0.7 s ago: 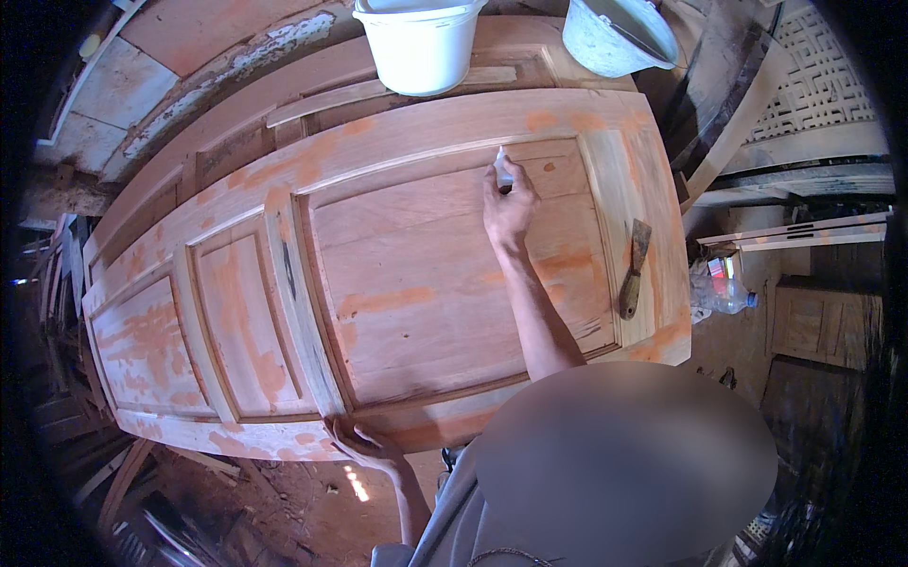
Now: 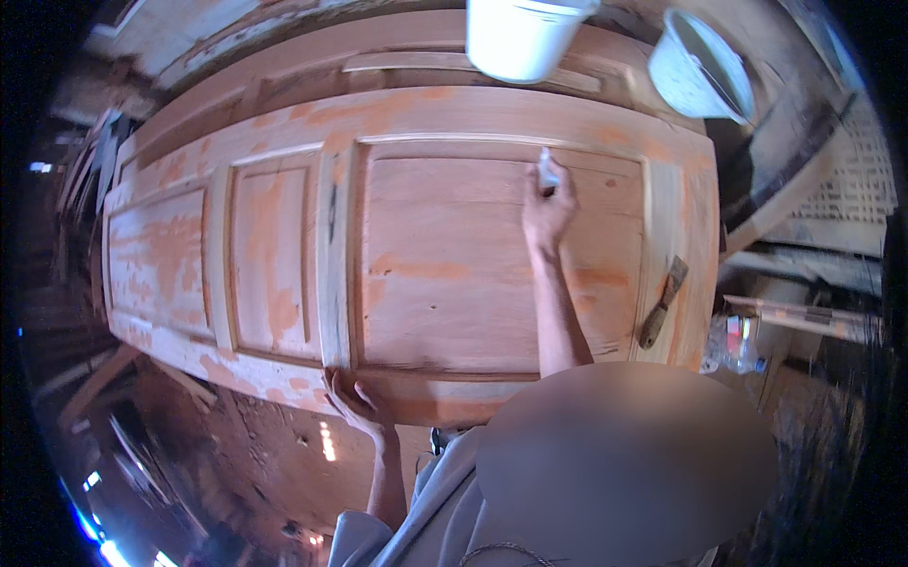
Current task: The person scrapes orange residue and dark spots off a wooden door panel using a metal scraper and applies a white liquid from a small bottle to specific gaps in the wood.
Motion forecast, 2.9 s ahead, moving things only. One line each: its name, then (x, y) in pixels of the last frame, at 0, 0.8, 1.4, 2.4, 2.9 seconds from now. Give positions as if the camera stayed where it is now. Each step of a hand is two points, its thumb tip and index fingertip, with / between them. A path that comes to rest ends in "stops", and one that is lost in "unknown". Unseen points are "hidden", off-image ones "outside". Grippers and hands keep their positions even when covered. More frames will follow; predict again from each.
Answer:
small white glue bottle: (548, 172) (535, 149) (504, 146) (415, 148) (401, 147)
left hand: (356, 383)/(336, 374) (368, 389)/(339, 383) (377, 407)/(347, 401) (381, 406)/(345, 400) (378, 398)/(343, 394)
right hand: (531, 167)/(544, 164) (542, 147)/(539, 136) (501, 144)/(510, 138) (410, 149)/(418, 144) (392, 150)/(400, 141)

